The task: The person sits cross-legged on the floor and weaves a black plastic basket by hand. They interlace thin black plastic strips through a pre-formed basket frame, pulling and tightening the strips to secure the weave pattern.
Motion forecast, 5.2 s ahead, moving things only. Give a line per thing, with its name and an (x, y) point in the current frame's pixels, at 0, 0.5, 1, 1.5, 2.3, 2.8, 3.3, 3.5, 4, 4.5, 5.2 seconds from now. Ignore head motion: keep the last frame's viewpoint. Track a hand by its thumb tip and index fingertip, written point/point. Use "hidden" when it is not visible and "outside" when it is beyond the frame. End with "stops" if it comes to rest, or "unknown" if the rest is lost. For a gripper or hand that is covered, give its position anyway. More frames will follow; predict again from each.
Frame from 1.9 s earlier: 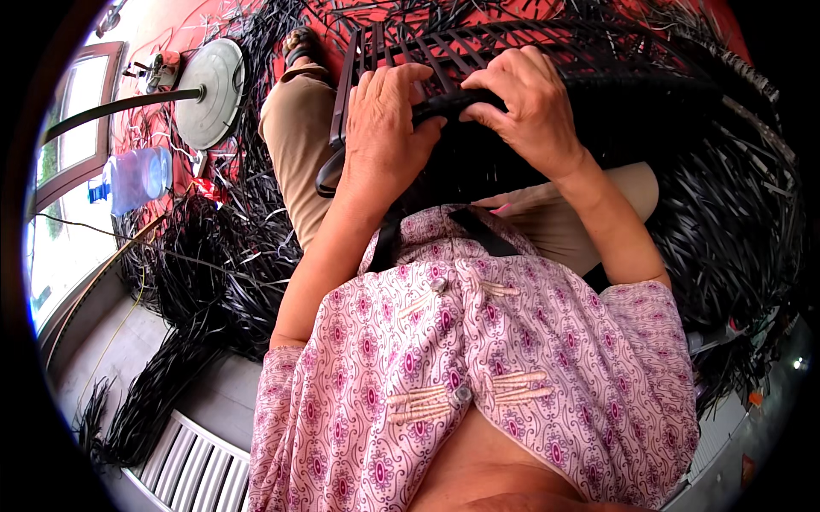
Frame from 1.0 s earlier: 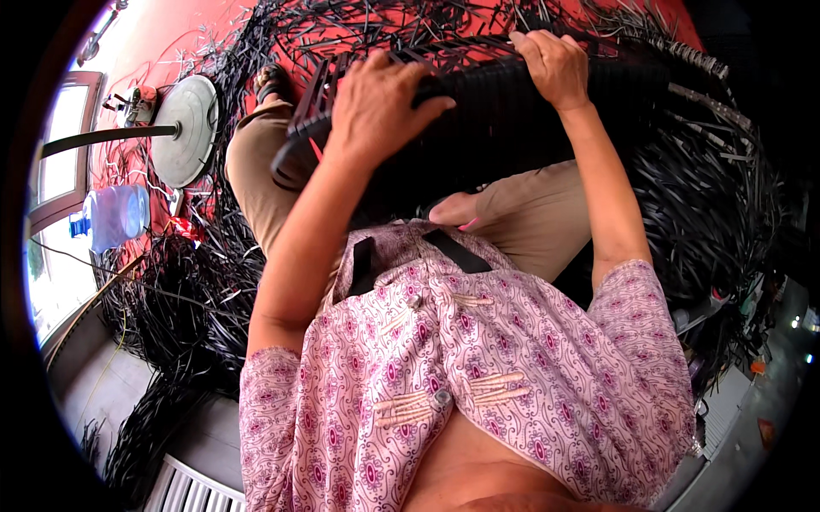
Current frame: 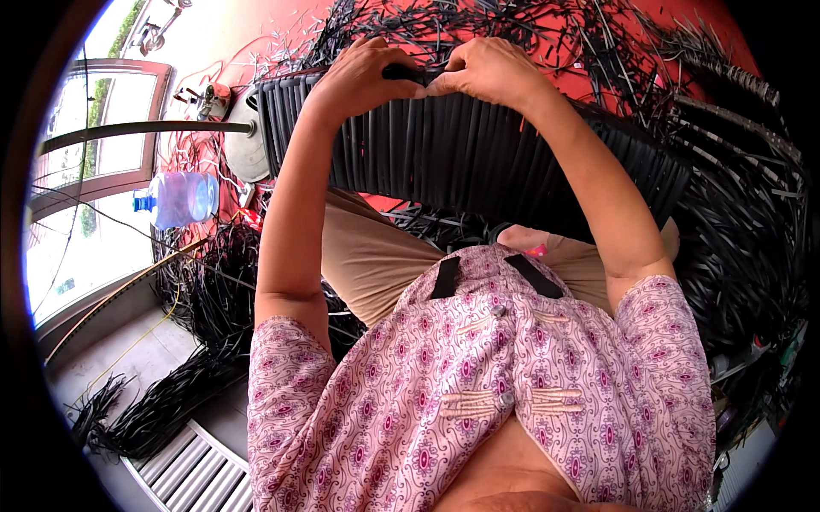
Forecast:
black woven plastic basket: (461, 147) (461, 142) (458, 146) (470, 141) (482, 150) (489, 154) (485, 152) stops
left hand: (414, 93)/(408, 64) (404, 95)/(412, 77) (402, 99)/(406, 70) (405, 90)/(410, 64) (450, 91)/(475, 67) (447, 90)/(461, 54) (445, 84)/(461, 49) (453, 82)/(470, 52) (454, 81)/(467, 55) (456, 81)/(471, 75) (451, 84)/(452, 80)
right hand: (434, 89)/(458, 75) (419, 82)/(446, 83) (430, 96)/(445, 77) (477, 71)/(488, 56) (489, 98)/(486, 83) (498, 101)/(488, 69) (486, 94)/(493, 75) (477, 103)/(489, 88) (478, 103)/(490, 82) (481, 106)/(487, 88) (489, 107)/(500, 94)

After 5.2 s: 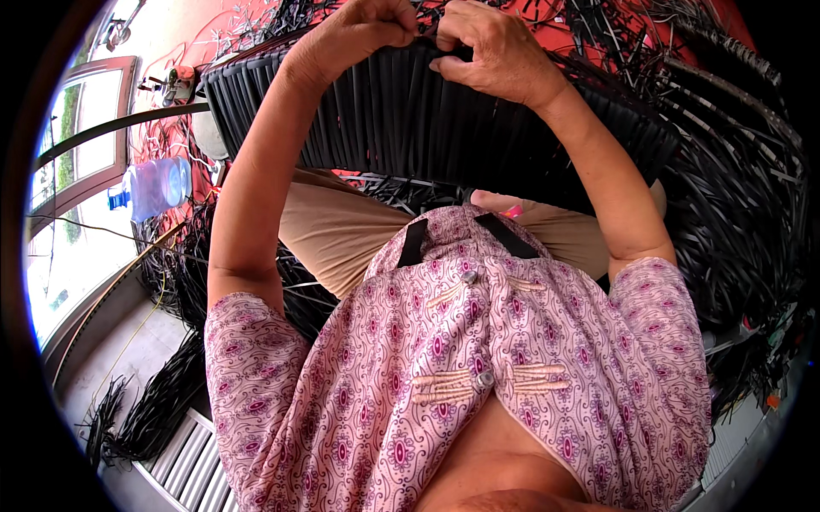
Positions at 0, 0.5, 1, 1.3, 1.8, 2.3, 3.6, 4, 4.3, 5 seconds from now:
black woven plastic basket: (438, 113) (439, 109) (440, 114) (440, 113) (434, 106) (428, 106) (456, 110) (465, 110) (465, 117) (458, 132)
left hand: (402, 37)/(403, 32) (404, 35)/(411, 33) (416, 34)/(417, 33) (412, 35)/(415, 31) (402, 39)/(400, 33) (401, 35)/(416, 20) (454, 62)/(463, 34) (508, 70)/(500, 42) (507, 81)/(496, 47) (453, 98)/(450, 72)
right hand: (445, 59)/(458, 44) (437, 57)/(454, 32) (431, 55)/(459, 41) (435, 57)/(450, 45) (438, 39)/(451, 36) (438, 27)/(442, 29) (493, 63)/(491, 40) (535, 74)/(534, 59) (530, 85)/(541, 65) (478, 105)/(503, 94)

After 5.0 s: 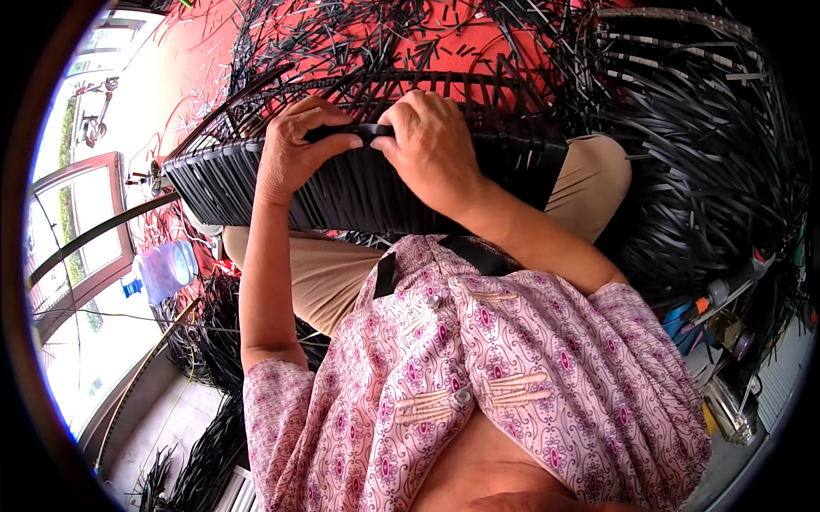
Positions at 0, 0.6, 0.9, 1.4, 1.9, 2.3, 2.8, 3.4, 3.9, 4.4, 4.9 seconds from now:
long black plastic strip: (369, 131) (483, 123) (534, 122) (540, 126) (541, 122) (538, 121) (536, 127) (528, 137) (516, 135) (511, 140) (492, 137)
left hand: (357, 143)/(347, 121) (466, 138)/(451, 102) (516, 139)/(498, 107) (522, 150)/(515, 115) (520, 133)/(517, 119) (514, 127)/(522, 114) (519, 143)/(534, 109) (514, 141)/(519, 106) (493, 140)/(503, 107) (487, 145)/(500, 108) (455, 143)/(474, 109)
right hand: (379, 141)/(394, 124) (530, 86)/(542, 96) (547, 100)/(555, 113) (569, 130)/(576, 123) (566, 117)/(567, 110) (552, 133)/(552, 112) (544, 147)/(547, 121) (542, 153)/(550, 144) (551, 158)/(555, 146) (550, 164)/(552, 156) (553, 166)/(554, 158)

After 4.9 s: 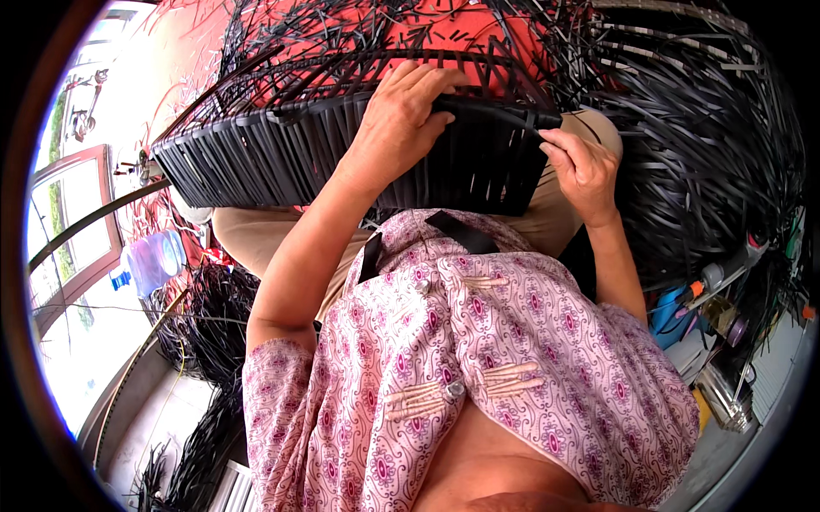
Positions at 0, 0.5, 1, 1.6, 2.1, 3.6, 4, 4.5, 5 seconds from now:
black woven plastic basket: (348, 143) (354, 146) (350, 146) (349, 148) (345, 151) (321, 149) (349, 138) (322, 136) (285, 143)
long black plastic strip: (484, 110) (480, 106) (457, 101) (454, 105) (433, 99) hidden (420, 107) (369, 130) (307, 144)
left hand: (446, 115)/(466, 80) (449, 113)/(463, 81) (411, 112)/(433, 59) (415, 113)/(445, 79) (382, 113)/(402, 70) (298, 97)/(288, 89) (398, 118)/(396, 91) (401, 172)/(392, 140) (248, 132)/(224, 124)
right hand: (547, 141)/(548, 133) (548, 135)/(551, 122) (549, 132)/(551, 121) (549, 133)/(551, 122) (550, 130)/(551, 121) (575, 133)/(572, 122) (552, 160)/(557, 157) (534, 203)/(537, 203) (550, 180)/(558, 186)

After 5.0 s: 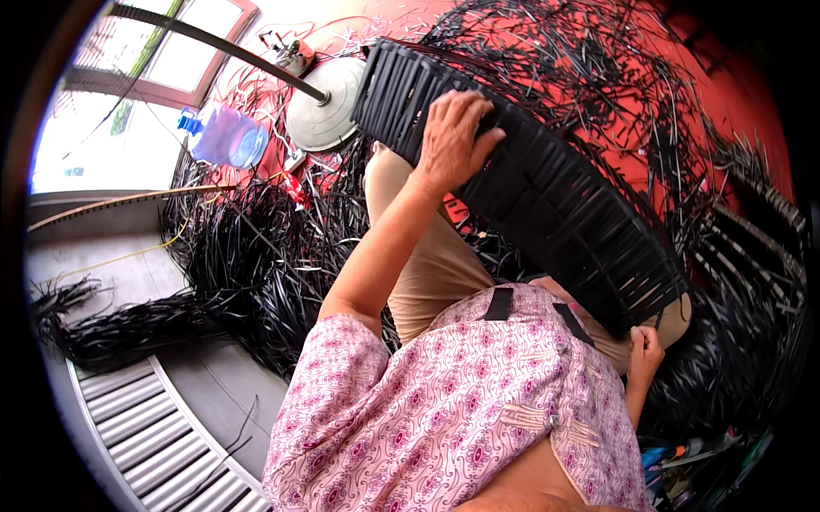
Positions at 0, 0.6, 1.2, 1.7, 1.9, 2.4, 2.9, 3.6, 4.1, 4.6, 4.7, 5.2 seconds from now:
black woven plastic basket: (525, 177) (514, 173) (525, 165) (521, 160) (520, 156) (523, 171) (530, 183) (539, 193) (548, 195) (539, 187) (542, 189) (546, 192)
long black plastic strip: (519, 186) (513, 183) (509, 166) (503, 164) (500, 161) (528, 174) (516, 212) (524, 229) stops
left hand: (500, 138)/(490, 112) (437, 108)/(425, 78) (380, 37)/(374, 48) (368, 59)/(367, 62) (366, 63)/(366, 64) (351, 67)/(352, 65) (336, 88)/(334, 88) (324, 96)/(331, 91) (349, 67)/(339, 60) (406, 54)/(407, 39) (403, 52)/(404, 38) (401, 49)/(404, 37)
right hand: (637, 328)/(637, 335) (639, 327)/(639, 334) (641, 326)/(639, 334) (641, 327)/(640, 336) (648, 328)/(648, 333) (676, 348)/(677, 351) (638, 360)/(641, 365) (639, 373)/(639, 379) (682, 326)/(686, 318) (676, 300)/(679, 298) (681, 294)/(682, 295) (685, 289)/(683, 289)

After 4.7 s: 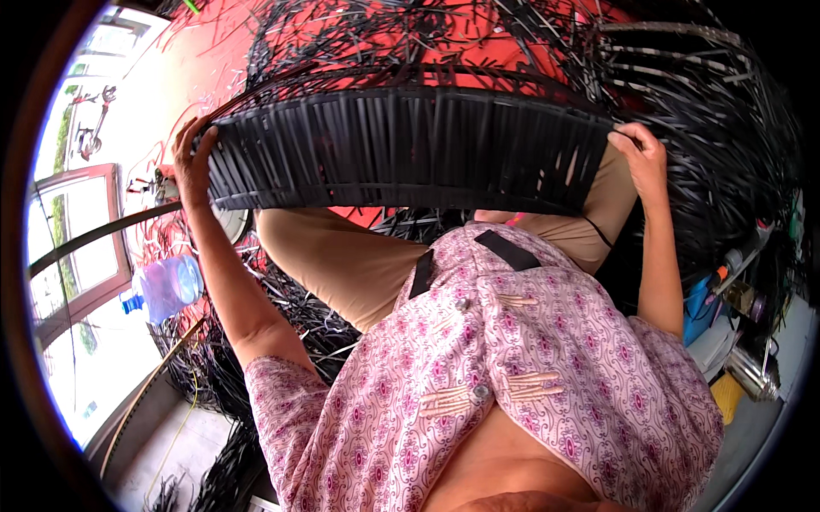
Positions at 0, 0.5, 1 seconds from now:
left hand: (210, 134)/(203, 121) (206, 133)/(202, 121) (172, 457)/(154, 453)
right hand: (612, 135)/(615, 134) (613, 127)/(611, 128) (593, 121)/(599, 110)

